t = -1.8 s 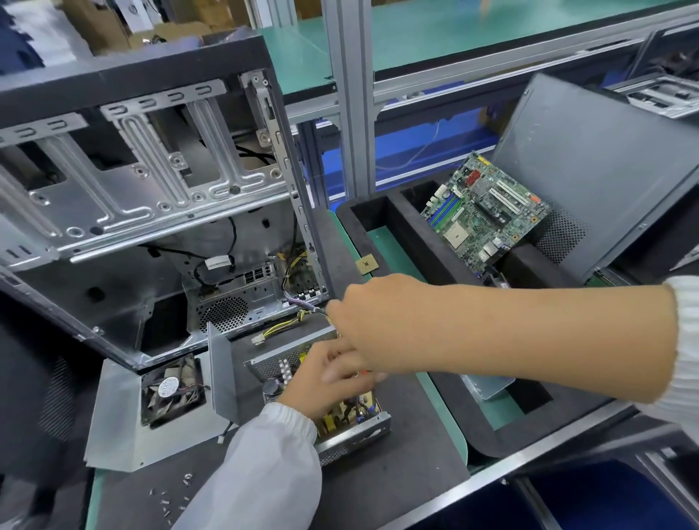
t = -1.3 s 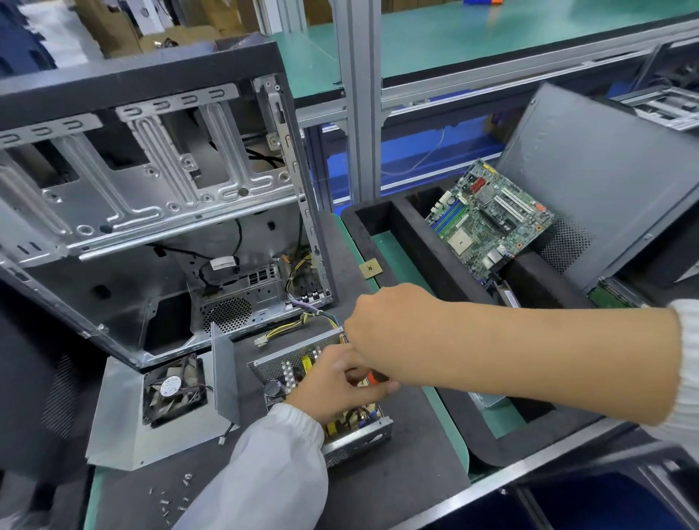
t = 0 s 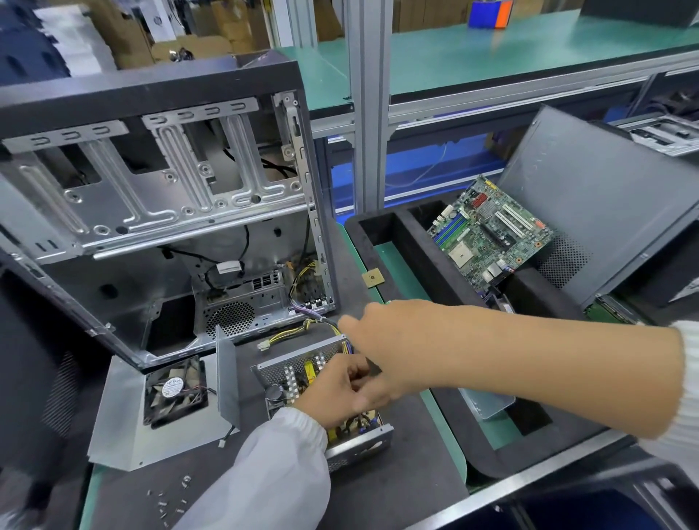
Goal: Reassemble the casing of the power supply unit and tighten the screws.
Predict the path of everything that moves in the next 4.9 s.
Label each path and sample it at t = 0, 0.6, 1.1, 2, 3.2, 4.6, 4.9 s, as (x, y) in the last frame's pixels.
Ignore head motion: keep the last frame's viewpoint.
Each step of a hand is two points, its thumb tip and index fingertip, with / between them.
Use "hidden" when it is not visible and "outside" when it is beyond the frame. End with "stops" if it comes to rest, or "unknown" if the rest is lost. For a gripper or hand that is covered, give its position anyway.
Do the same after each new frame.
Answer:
orange and black screwdriver: hidden (378, 381) (370, 377) (381, 378) (366, 301) (349, 385) (350, 385)
left hand: (403, 390)/(400, 373) (400, 389)/(402, 372) (399, 384)/(399, 365) (402, 394)/(390, 378) (328, 364)/(328, 389) (301, 356)/(310, 381) (303, 360)/(309, 385)
right hand: (373, 371)/(359, 339) (372, 329)/(367, 323) (379, 350)/(356, 335) (374, 343)/(370, 343) (368, 263)/(383, 271) (342, 376)/(356, 369) (340, 374)/(357, 364)

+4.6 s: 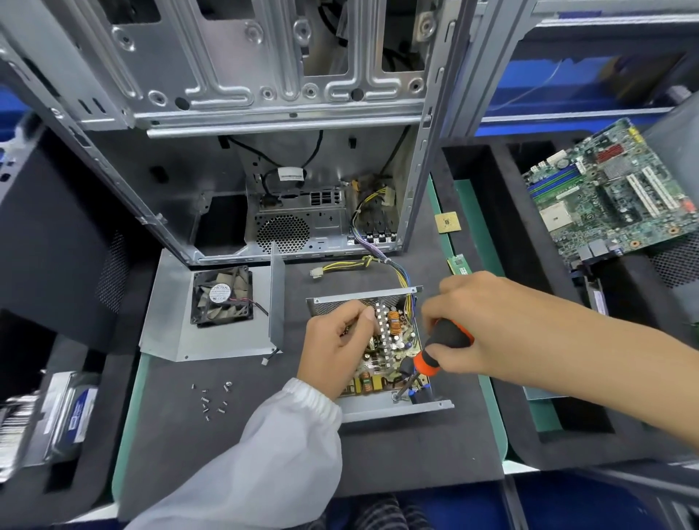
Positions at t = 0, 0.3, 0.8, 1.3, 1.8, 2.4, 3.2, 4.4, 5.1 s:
orange and black screwdriver: (428, 361) (429, 359) (417, 382) (406, 380) (408, 375) (413, 398) (394, 390) (409, 389) (410, 382)
left hand: (369, 306)/(371, 332) (370, 309)/(368, 335) (402, 379)/(415, 386) (423, 393)/(425, 386) (425, 396)/(414, 389) (400, 313)/(419, 318) (422, 399)/(412, 385) (437, 407)/(424, 400) (434, 402)/(438, 386)
right hand: (422, 349)/(439, 344) (420, 345)/(440, 338) (453, 357)/(412, 378) (393, 385)/(388, 350) (401, 386)/(444, 367) (429, 376)/(436, 387) (368, 370)/(439, 368) (381, 396)/(450, 355) (420, 404)/(388, 357)

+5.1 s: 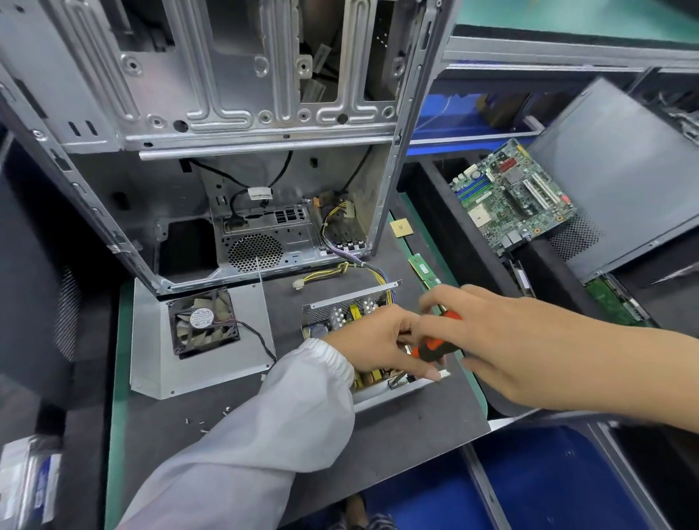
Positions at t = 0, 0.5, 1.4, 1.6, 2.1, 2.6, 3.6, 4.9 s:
orange and black screwdriver: (429, 349) (434, 347) (432, 340) (435, 354) (430, 345) (435, 347) (438, 282) (349, 275)
left hand: (438, 370)/(437, 357) (442, 370)/(438, 356) (438, 369)/(441, 358) (442, 372)/(435, 363) (437, 372)/(435, 359) (441, 372)/(434, 363) (322, 292)/(348, 314) (311, 341)/(306, 325)
right hand: (440, 365)/(408, 332) (426, 374)/(425, 320) (417, 366)/(451, 318) (454, 371)/(414, 342) (422, 375)/(424, 318) (417, 351)/(443, 325) (469, 246)/(470, 267) (365, 257)/(357, 249)

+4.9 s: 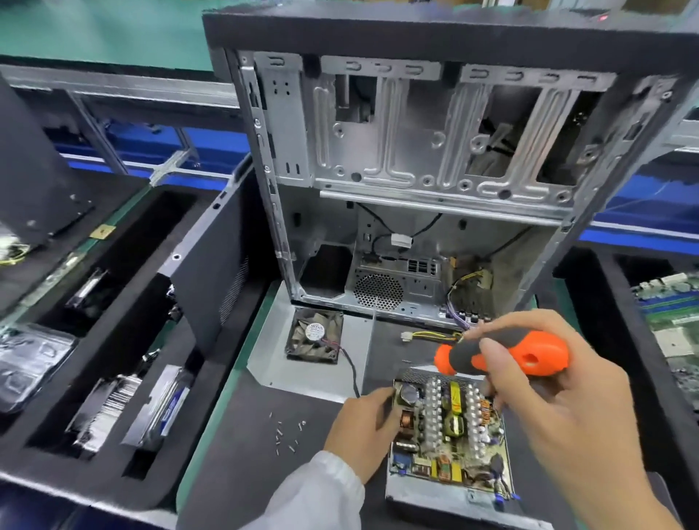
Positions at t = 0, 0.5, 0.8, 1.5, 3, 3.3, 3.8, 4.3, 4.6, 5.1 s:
orange and black screwdriver: (459, 357) (420, 356) (419, 358) (411, 347) (413, 335) (407, 336) (397, 330) (394, 328) (397, 342) (398, 340)
left hand: (399, 399)/(400, 381) (399, 402)/(398, 382) (398, 402)/(399, 385) (398, 403)/(397, 380) (432, 352)/(437, 338) (431, 351)/(424, 346) (424, 353)/(419, 357) (424, 357)/(412, 357) (423, 365)/(403, 361) (424, 363)/(415, 361)
right hand: (483, 346)/(477, 333) (420, 341)/(433, 342) (410, 342)/(431, 342) (396, 336)/(411, 326) (390, 311)/(414, 298) (399, 357)/(370, 323) (365, 345)/(381, 299) (371, 326)/(383, 293) (377, 356)/(371, 315) (372, 321)/(389, 300)

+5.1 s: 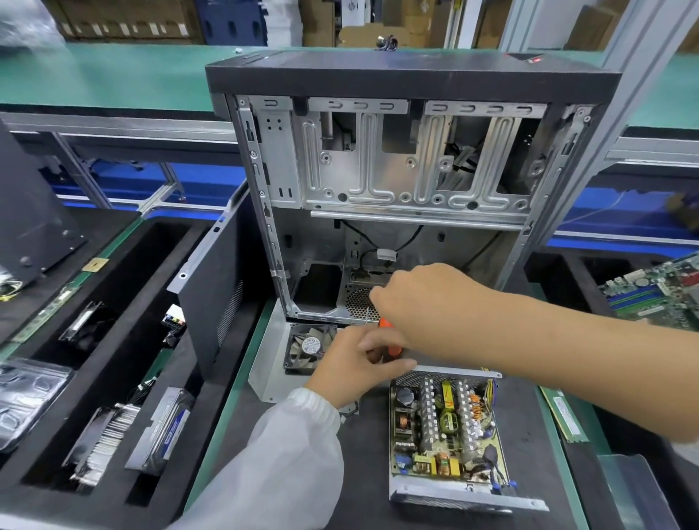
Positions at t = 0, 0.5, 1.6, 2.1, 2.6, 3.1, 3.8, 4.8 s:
orange and black screwdriver: (389, 339) (383, 343) (390, 342) (401, 318) (439, 331) (408, 349) (402, 352) (411, 347)
left hand: (414, 361)/(406, 360) (407, 365)/(389, 357) (413, 367)/(399, 360) (346, 339)/(352, 352) (369, 420)/(372, 403) (379, 360)/(388, 353) (369, 326)/(374, 325) (413, 371)/(401, 361)
right hand: (365, 323)/(378, 304) (378, 342)/(367, 324) (364, 334)/(379, 316) (401, 279)/(408, 276) (437, 305)/(434, 294) (388, 336)/(387, 317) (379, 338)/(396, 324) (400, 367)/(392, 352)

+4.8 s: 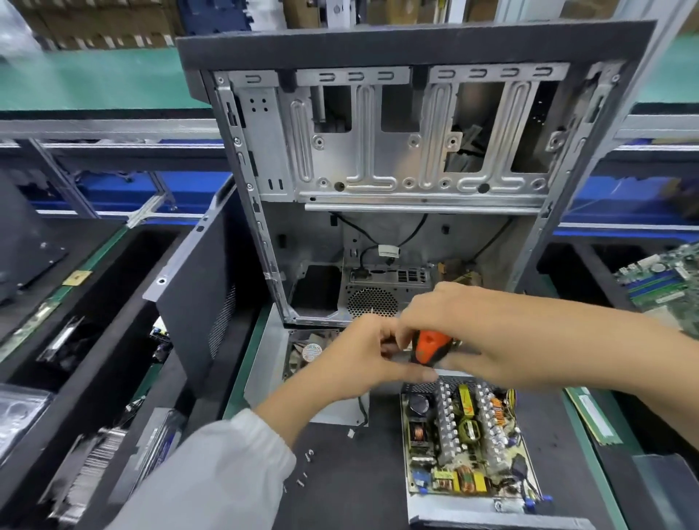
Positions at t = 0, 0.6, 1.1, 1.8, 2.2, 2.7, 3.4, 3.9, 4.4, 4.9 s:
orange and black screwdriver: (428, 350) (427, 343) (420, 335) (422, 357) (444, 310) (501, 284) outside (606, 394) (580, 389) (602, 371)
multicolored power supply cable bundle: (479, 334) (479, 334) (479, 334) (479, 334) (479, 334) (479, 334) (488, 315) (542, 326) (537, 307) (522, 307)
left hand: (429, 376)/(416, 366) (442, 390)/(434, 365) (433, 383)/(434, 355) (397, 360)/(400, 342) (356, 307)/(373, 352) (380, 311)/(401, 317) (546, 364)/(500, 365) (548, 390)/(522, 387) (551, 379)/(535, 365) (530, 350)/(497, 353)
right hand: (417, 374)/(407, 357) (389, 373)/(415, 328) (390, 360)/(427, 319) (414, 350)/(407, 335) (466, 290)/(462, 276) (542, 265)/(536, 259) outside (590, 338)/(607, 360) (558, 355)/(565, 352) (579, 327)/(602, 335)

